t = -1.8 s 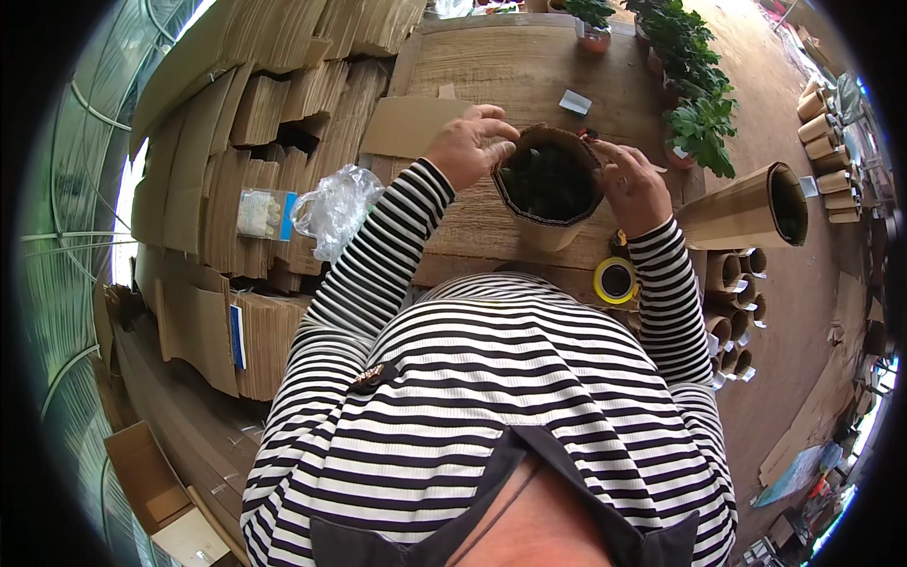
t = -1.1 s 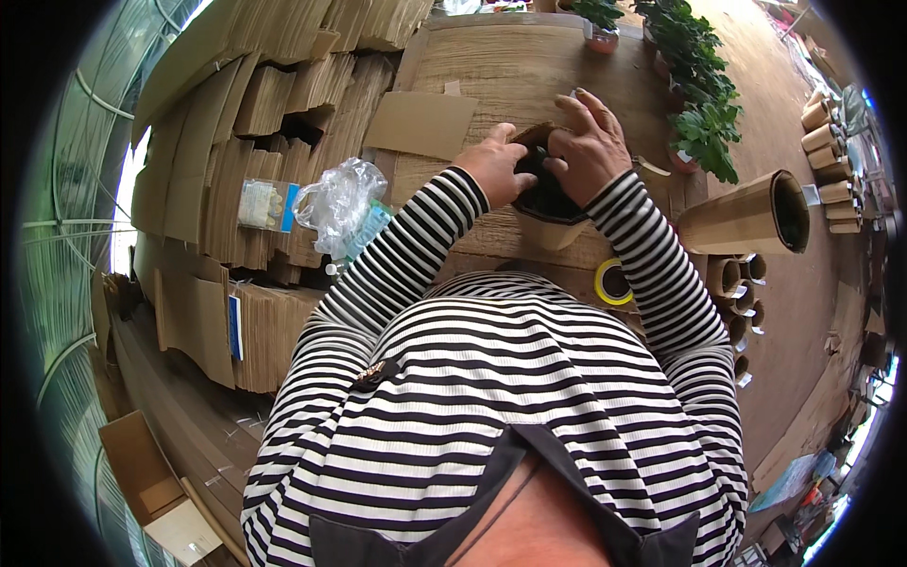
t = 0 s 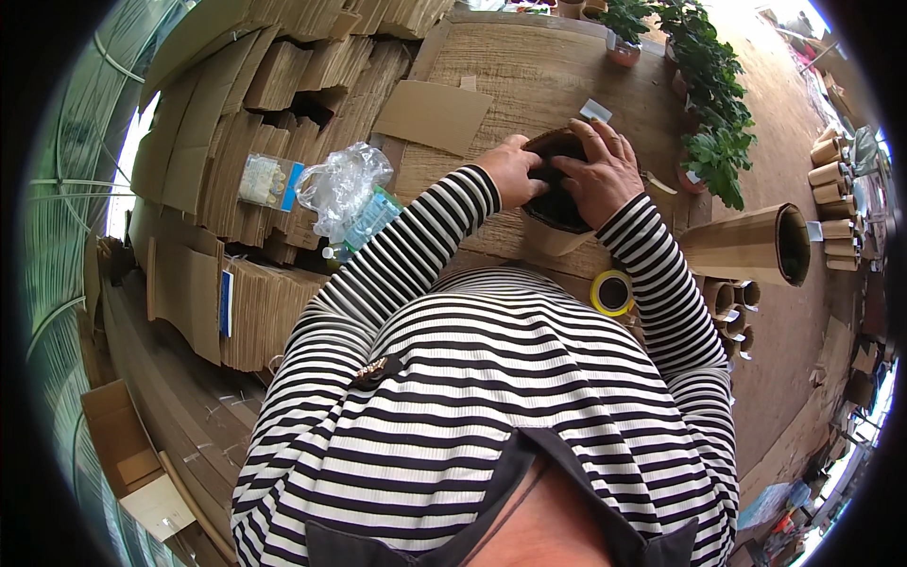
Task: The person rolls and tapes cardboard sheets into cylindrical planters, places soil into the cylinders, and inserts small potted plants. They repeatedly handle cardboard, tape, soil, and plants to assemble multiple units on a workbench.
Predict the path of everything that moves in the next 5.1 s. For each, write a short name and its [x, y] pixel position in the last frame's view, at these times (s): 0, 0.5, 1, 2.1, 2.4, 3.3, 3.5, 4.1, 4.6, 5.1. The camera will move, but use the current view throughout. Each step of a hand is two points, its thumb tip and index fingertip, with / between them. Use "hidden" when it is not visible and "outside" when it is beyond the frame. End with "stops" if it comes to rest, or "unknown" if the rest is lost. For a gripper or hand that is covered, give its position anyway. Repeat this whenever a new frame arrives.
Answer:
cardboard sleeve with plant inside: [558, 198] [556, 197] [558, 194] [564, 196] [556, 199] [551, 193] [556, 193] [544, 206] stops
left hand: [539, 186]/[538, 164] [542, 189]/[537, 168] [523, 174]/[521, 135] [541, 178]/[543, 153] [538, 178]/[539, 156] [522, 181]/[510, 150] [531, 198]/[513, 155] [524, 163]/[527, 144] [519, 170]/[523, 146] [526, 200]/[535, 168]
right hand: [571, 184]/[557, 160] [567, 182]/[555, 155] [571, 164]/[560, 150] [596, 171]/[591, 157] [573, 191]/[561, 174] [563, 185]/[566, 175] [567, 172]/[553, 150] [588, 209]/[598, 181] [545, 181]/[552, 158] [565, 195]/[561, 181]

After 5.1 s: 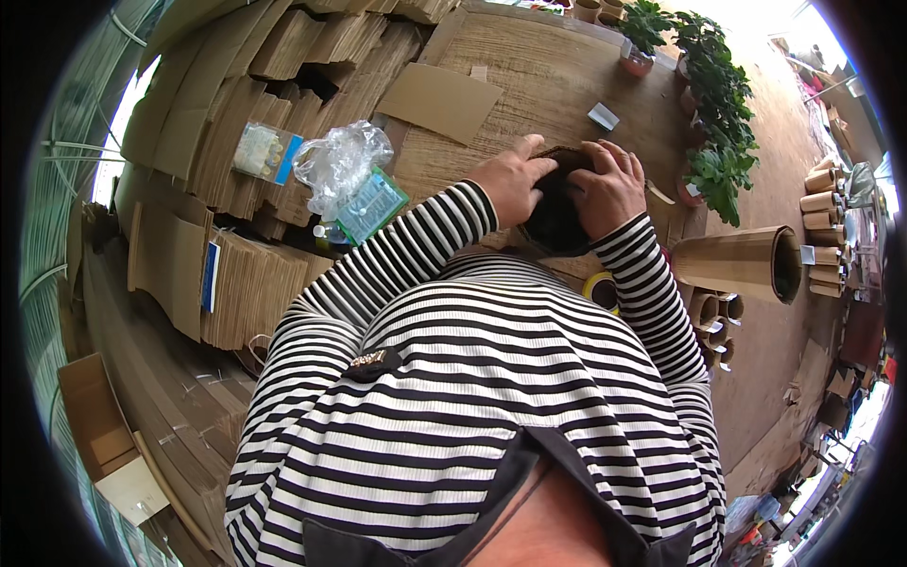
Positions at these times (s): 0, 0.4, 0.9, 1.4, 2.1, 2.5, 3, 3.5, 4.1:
cardboard sleeve with plant inside: [556, 207] [556, 204] [553, 204] [553, 207] [558, 206] [548, 190] stops
left hand: [537, 194]/[548, 163] [535, 189]/[540, 171] [524, 185]/[544, 172] [535, 191]/[545, 177] [576, 165]/[593, 153] [534, 139]/[540, 128] [535, 156]/[547, 141] [537, 175]/[550, 152] [534, 174]/[545, 155]
right hand: [576, 192]/[573, 178] [578, 180]/[582, 172] [574, 191]/[563, 165] [571, 188]/[565, 169] [618, 233]/[624, 209] [608, 230]/[621, 205] [579, 171]/[580, 146] [572, 186]/[572, 172] [571, 188]/[571, 174]

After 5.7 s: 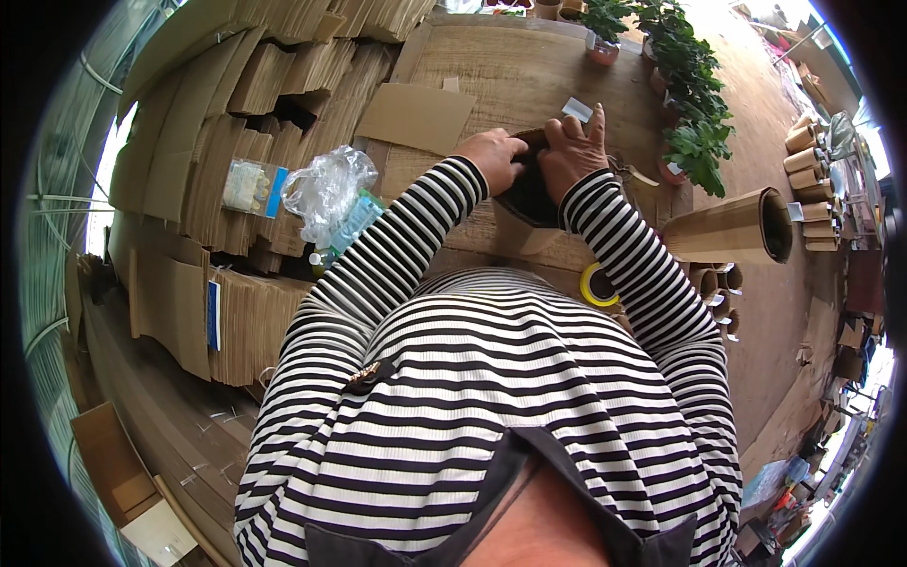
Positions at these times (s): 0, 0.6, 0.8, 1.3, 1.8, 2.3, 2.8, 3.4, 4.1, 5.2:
cardboard sleeve with plant inside: [530, 197] [536, 193] [535, 195] [530, 200] [529, 203] [525, 201] [529, 200] [526, 197] [515, 211] [501, 242]
yellow tape dispenser: [598, 285] [598, 285] [598, 285] [598, 285] [598, 285] [598, 285] [598, 285] [598, 285] [602, 277] [561, 191]
left hand: [521, 167]/[524, 148] [533, 168]/[535, 156] [517, 175]/[513, 162] [523, 185]/[519, 161] [519, 173]/[514, 163] [509, 184]/[507, 164] [511, 171]/[510, 159] [505, 144]/[501, 133] [513, 165]/[507, 157] [522, 175]/[531, 191]
right hand: [549, 163]/[547, 160] [578, 183]/[592, 152] [573, 175]/[572, 144] [556, 171]/[545, 159] [549, 178]/[537, 160] [539, 186]/[526, 160] [536, 170]/[529, 149] [622, 249]/[626, 235] [607, 285]/[621, 278] [591, 240]/[585, 184]

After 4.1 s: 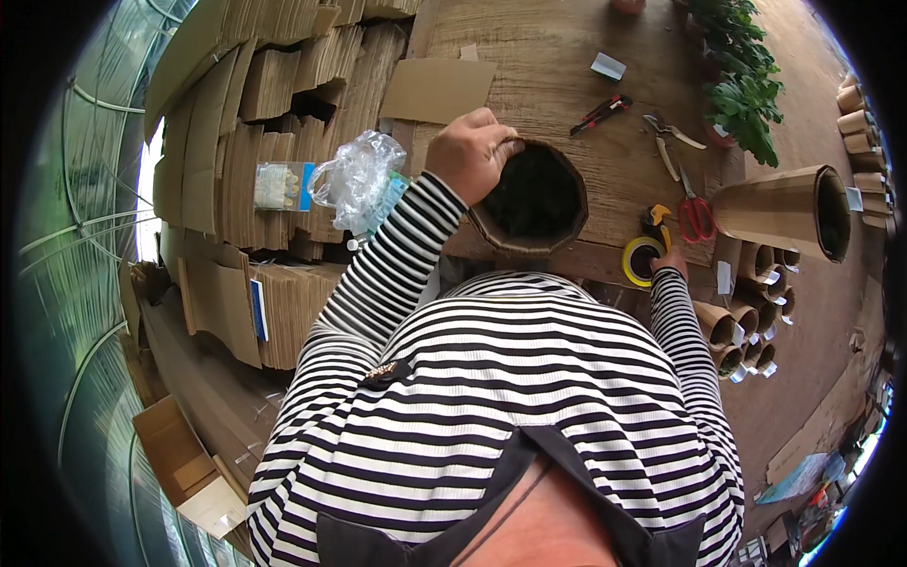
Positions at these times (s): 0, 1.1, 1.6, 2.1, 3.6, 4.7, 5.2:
cardboard sleeve with plant inside: [529, 197] [516, 232] [519, 230] [525, 245] [466, 216] [425, 239] [423, 236]
yellow tape dispenser: [646, 252] [547, 167] [561, 177] [550, 202] [513, 172] [431, 216] [508, 254]
left hand: [519, 147]/[511, 138] [529, 158]/[543, 174] [418, 160]/[418, 169] [479, 254]/[494, 259] [422, 238]/[415, 208] [388, 274]/[398, 230] [390, 272]/[385, 233]
right hand: [653, 259]/[669, 251] [618, 224]/[605, 163] [623, 221]/[601, 173] [611, 233]/[584, 189] [554, 186]/[518, 149] [488, 218]/[457, 196] [540, 245]/[530, 236]

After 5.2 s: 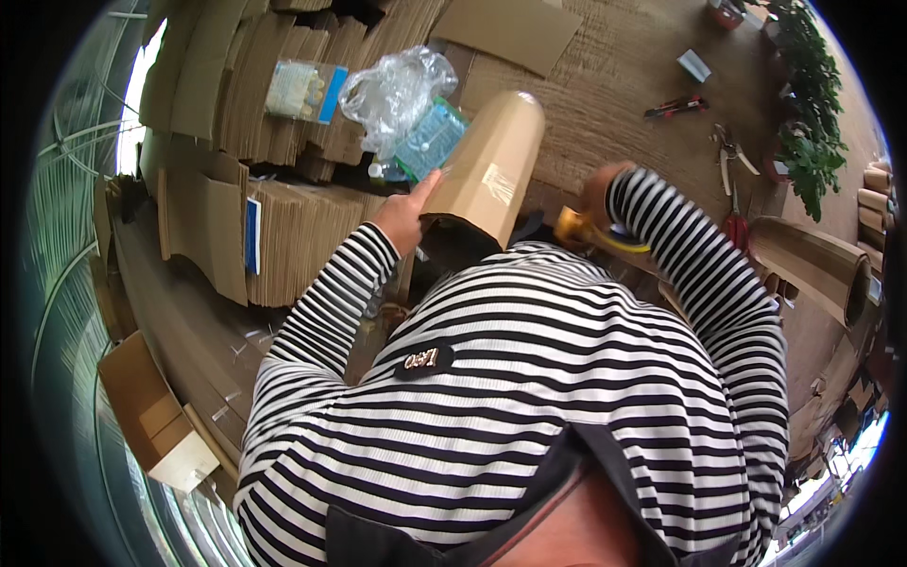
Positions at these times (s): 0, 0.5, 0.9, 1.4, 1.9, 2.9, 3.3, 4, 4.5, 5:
cardboard sleeve with plant inside: [482, 180] [510, 99] [584, 124] [603, 137] [603, 137] [632, 132] [640, 136] [649, 138] [633, 140] [706, 200]
yellow tape dispenser: [602, 230] [648, 214] [667, 224] stops
white paper label: [694, 65] [694, 65] [694, 65] [694, 65] [672, 43] [739, 144] [704, 103] [684, 86] [686, 91] [797, 293]
left hand: [433, 214]/[435, 167] [486, 68]/[466, 71] [545, 75]/[541, 67] [578, 80]/[543, 64] [601, 72]/[574, 14] [642, 113]/[672, 88] [641, 94]/[661, 97] [637, 88]/[670, 89] [626, 77]/[661, 65] [579, 18]/[592, 8]
right hand: [607, 220]/[592, 206] [645, 205]/[652, 194] [673, 195]/[683, 187] [670, 93]/[665, 84] [692, 62]/[687, 54] [741, 155]/[746, 144] [702, 118]/[717, 102] [692, 100]/[696, 87] [679, 165]/[675, 149] [726, 287]/[738, 290]

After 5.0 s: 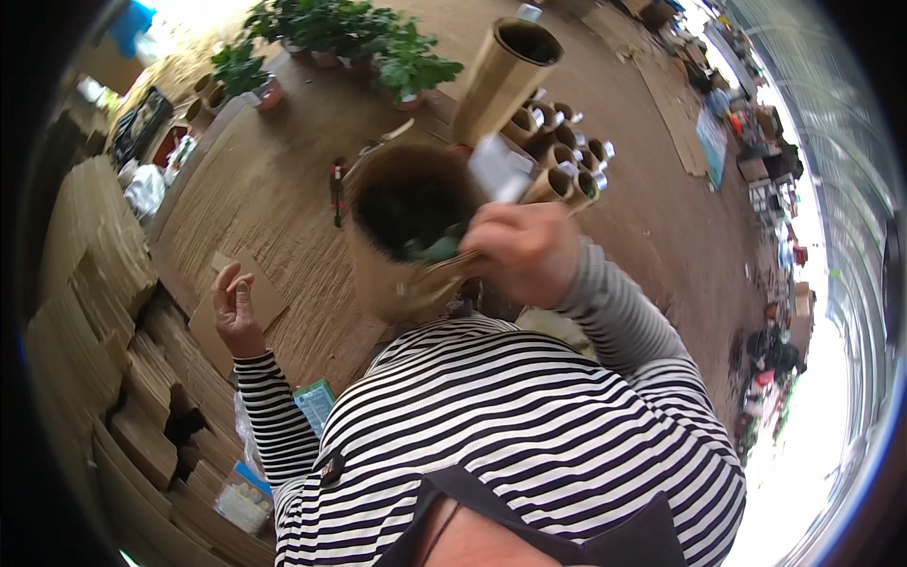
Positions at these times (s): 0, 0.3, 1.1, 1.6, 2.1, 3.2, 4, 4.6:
cardboard sleeve with plant inside: [411, 230] [590, 197] [610, 146] [557, 121] [556, 125] [551, 134] stops
white paper label: [500, 169] [695, 179] [678, 118] [627, 100] [626, 117] hidden hidden [624, 118]
left hand: [242, 282]/[235, 265] [346, 243]/[348, 229] [447, 230]/[444, 217] [402, 279]/[397, 268] [382, 315]/[377, 303] [358, 322]/[350, 315] [356, 468]/[345, 472] outside
right hand: [475, 263]/[480, 250] [650, 240]/[653, 227] [660, 152]/[660, 142] [594, 123]/[594, 118] [584, 131]/[586, 118] [481, 205]/[482, 180] [345, 210]/[338, 194] [437, 288]/[438, 275]

